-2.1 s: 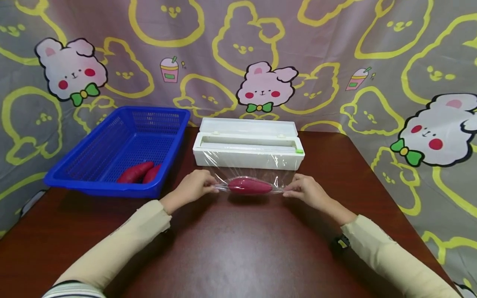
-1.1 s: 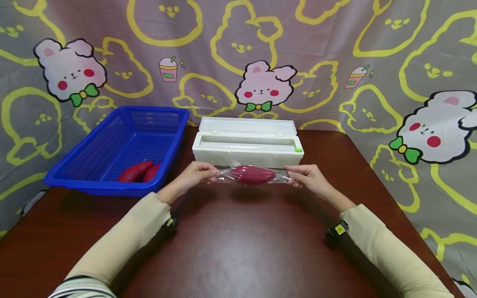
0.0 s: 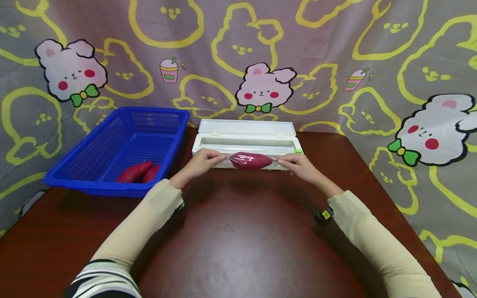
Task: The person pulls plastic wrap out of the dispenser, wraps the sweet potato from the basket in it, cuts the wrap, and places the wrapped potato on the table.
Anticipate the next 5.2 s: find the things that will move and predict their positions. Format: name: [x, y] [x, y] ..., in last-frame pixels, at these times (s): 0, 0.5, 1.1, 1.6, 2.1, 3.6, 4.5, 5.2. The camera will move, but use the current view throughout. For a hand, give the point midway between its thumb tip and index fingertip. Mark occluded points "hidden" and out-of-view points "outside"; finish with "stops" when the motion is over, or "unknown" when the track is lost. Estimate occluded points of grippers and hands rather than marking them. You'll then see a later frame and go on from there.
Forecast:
sweet potato in plastic wrap: [250, 161] [250, 168] [247, 175] [248, 174] [254, 176] [262, 177] stops
green slide cutter: [298, 151] [298, 151] [298, 151] [298, 151] [298, 151] [300, 152] [295, 150] [276, 151]
left hand: [226, 159] [227, 169] [228, 177] [228, 179] [239, 172] [297, 151] [293, 153] [275, 152]
right hand: [277, 162] [272, 170] [268, 177] [271, 175] [292, 158] [295, 153] stops

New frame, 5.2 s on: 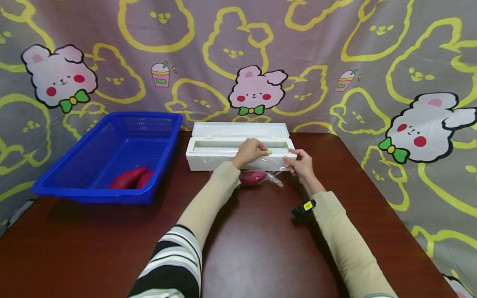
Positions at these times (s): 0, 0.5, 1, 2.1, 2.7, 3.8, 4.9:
green slide cutter: [269, 152] [247, 151] hidden hidden hidden hidden hidden
left hand: [268, 153] [235, 149] [253, 152] [246, 153] [216, 153] [213, 151] [202, 148]

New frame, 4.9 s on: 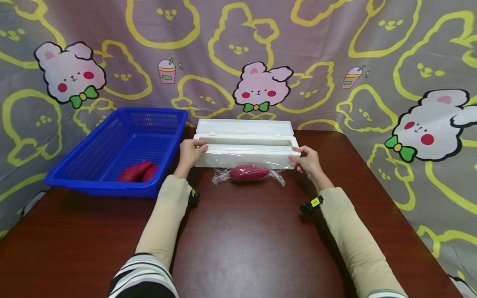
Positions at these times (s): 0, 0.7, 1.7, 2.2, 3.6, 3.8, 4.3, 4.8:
sweet potato in plastic wrap: [250, 172] [250, 172] [250, 172] [250, 172] [250, 172] [250, 172] [260, 178] [258, 186]
left hand: [206, 144] [205, 144] [203, 146] [203, 146] [254, 146] [259, 158] [253, 169] [249, 185]
right hand: [292, 153] [291, 153] [292, 150] [294, 151] [297, 153] [285, 161] [272, 168] [269, 189]

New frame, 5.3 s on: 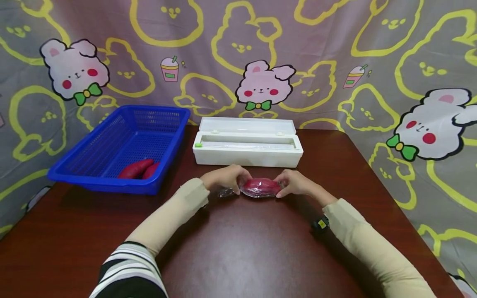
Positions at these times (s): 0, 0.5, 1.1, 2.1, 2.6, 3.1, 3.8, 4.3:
sweet potato in plastic wrap: [260, 187] [262, 184] [260, 181] [256, 176] [259, 171] [294, 140] [325, 148] [325, 155]
left hand: [245, 188] [242, 184] [246, 182] [247, 178] [248, 168] [249, 174] stops
right hand: [275, 190] [275, 190] [271, 184] [265, 180] [268, 175] [300, 149] [329, 158] [329, 164]

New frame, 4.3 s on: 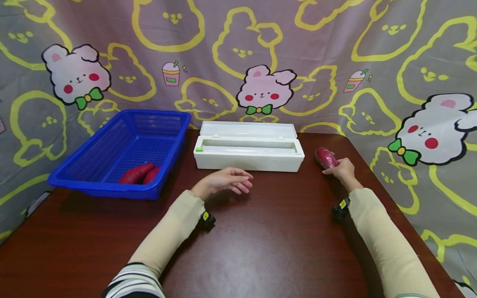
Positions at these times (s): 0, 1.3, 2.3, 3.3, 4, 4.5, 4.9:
clear plastic wrap sheet: hidden hidden [249, 151] [250, 150] [249, 146] [249, 144] [249, 141]
left hand: [249, 179] [235, 155] [207, 151] [211, 143] [210, 143] [213, 136] [213, 132]
right hand: [330, 168] [318, 147] [286, 153] [285, 152] [284, 144] [283, 138] [283, 136]

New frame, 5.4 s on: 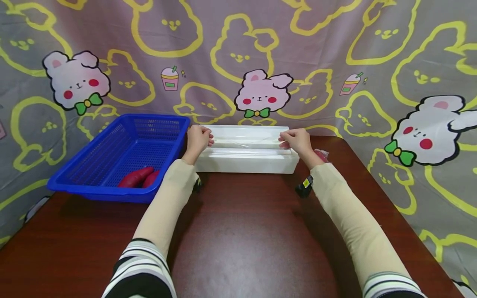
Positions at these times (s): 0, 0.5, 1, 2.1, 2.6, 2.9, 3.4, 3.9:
clear plastic wrap sheet: [247, 141] [246, 139] [246, 137] [246, 135] [246, 133] stops
left hand: [211, 131] [210, 127] [209, 124] [207, 116] [207, 113] [207, 111] [208, 107] [209, 105]
right hand: [281, 134] [281, 130] [281, 126] [281, 120] [284, 116] [285, 114] [288, 110] [289, 108]

